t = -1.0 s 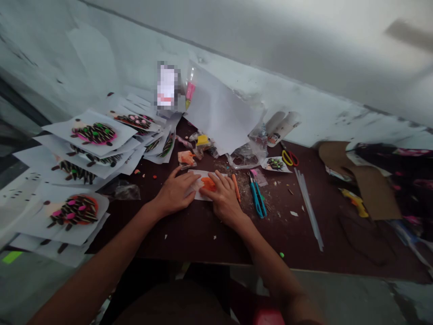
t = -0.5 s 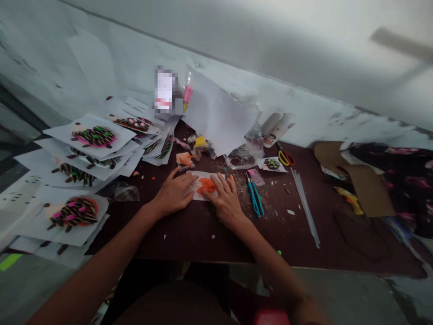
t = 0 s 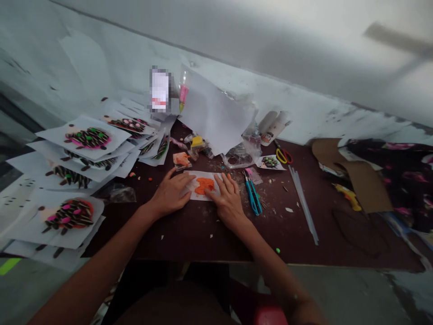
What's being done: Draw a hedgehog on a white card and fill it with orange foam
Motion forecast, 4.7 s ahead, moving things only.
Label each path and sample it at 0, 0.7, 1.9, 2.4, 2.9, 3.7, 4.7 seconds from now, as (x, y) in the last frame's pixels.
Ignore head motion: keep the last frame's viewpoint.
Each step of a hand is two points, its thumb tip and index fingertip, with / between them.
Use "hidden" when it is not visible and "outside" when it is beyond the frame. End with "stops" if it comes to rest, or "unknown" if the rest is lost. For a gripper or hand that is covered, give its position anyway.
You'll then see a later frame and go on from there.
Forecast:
left hand: (189, 191)/(196, 177) (191, 191)/(205, 175) (200, 192)/(207, 180) stops
right hand: (214, 197)/(203, 190) (219, 196)/(209, 184) (218, 201)/(206, 191) (218, 196)/(208, 184) (220, 196)/(214, 184) (208, 194)/(206, 184) (206, 191)/(208, 181)

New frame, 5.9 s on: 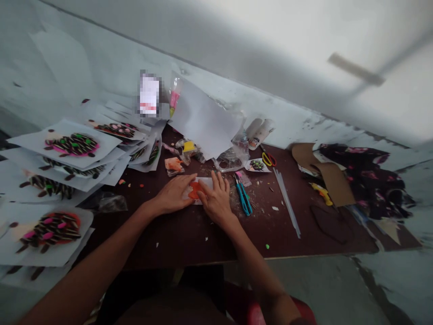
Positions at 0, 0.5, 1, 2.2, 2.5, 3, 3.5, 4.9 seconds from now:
right hand: (199, 191)/(198, 182) (193, 194)/(194, 180) (193, 196)/(194, 184) (195, 197)/(194, 186) (193, 201)/(193, 191) (190, 202)/(190, 192) (189, 204)/(188, 194) (198, 203)/(198, 191)

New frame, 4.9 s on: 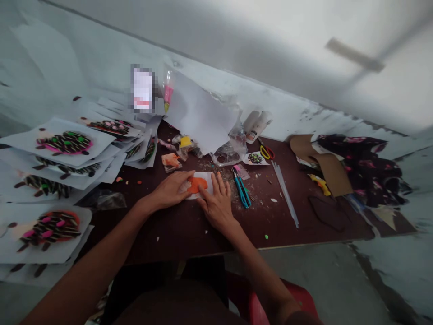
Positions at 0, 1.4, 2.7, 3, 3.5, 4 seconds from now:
right hand: (196, 198)/(197, 185) (202, 203)/(200, 191) (199, 198)/(194, 189) (195, 202)/(189, 192) (200, 198)/(194, 191) (192, 200)/(188, 189)

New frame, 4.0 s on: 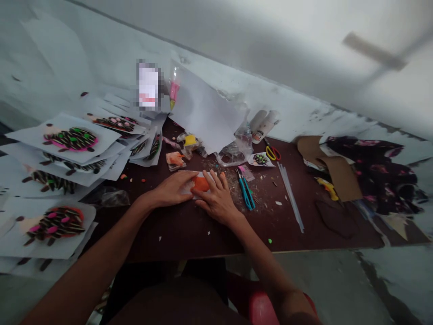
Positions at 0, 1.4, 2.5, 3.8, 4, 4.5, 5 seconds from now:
left hand: (191, 193)/(199, 175) (191, 194)/(198, 175) (182, 191)/(197, 169) stops
right hand: (196, 201)/(191, 189) (209, 197)/(207, 186) (203, 188)/(201, 177) (195, 197)/(191, 189) (195, 197)/(191, 189) (196, 195)/(192, 187) (199, 185)/(201, 176)

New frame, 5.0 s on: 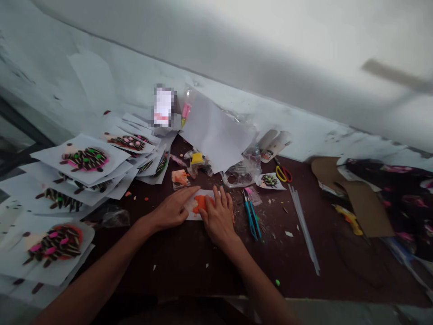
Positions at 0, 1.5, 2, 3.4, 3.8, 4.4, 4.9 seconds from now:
small plastic packet of peach-orange foam clay: (180, 178) (180, 178) (180, 178) (174, 164) stops
left hand: (183, 209)/(199, 188) (177, 184)/(182, 183) (178, 189)/(183, 187) (171, 172)/(180, 168) (174, 167)/(180, 168) (177, 196)/(185, 182) (183, 209)/(186, 190)
right hand: (201, 207)/(204, 196) (196, 202)/(199, 193) (208, 198)/(203, 190) (210, 202)/(203, 189) (209, 202)/(203, 191) (198, 207)/(188, 202) (196, 209)/(189, 205)

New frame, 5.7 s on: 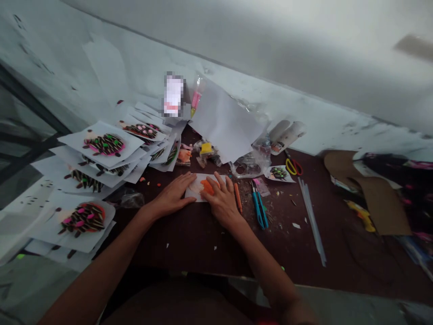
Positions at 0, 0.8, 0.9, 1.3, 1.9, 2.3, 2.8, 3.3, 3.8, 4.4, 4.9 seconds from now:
left hand: (194, 197)/(197, 177) (194, 197)/(197, 177) (194, 197)/(197, 177) (194, 197)/(197, 177) (195, 197)/(197, 177) (195, 197)/(198, 177) (194, 197)/(198, 177) (194, 194)/(200, 178) (188, 158)/(195, 154) (180, 145)/(177, 149) (182, 144)/(176, 140)
right hand: (208, 197)/(200, 193) (209, 196)/(202, 193) (211, 195)/(203, 191) (210, 196)/(203, 191) (205, 198)/(201, 194) (213, 195)/(203, 193) (215, 196)/(203, 191) (225, 191)/(211, 182) (205, 182)/(194, 174) (210, 181)/(200, 175) (214, 171)/(206, 165)

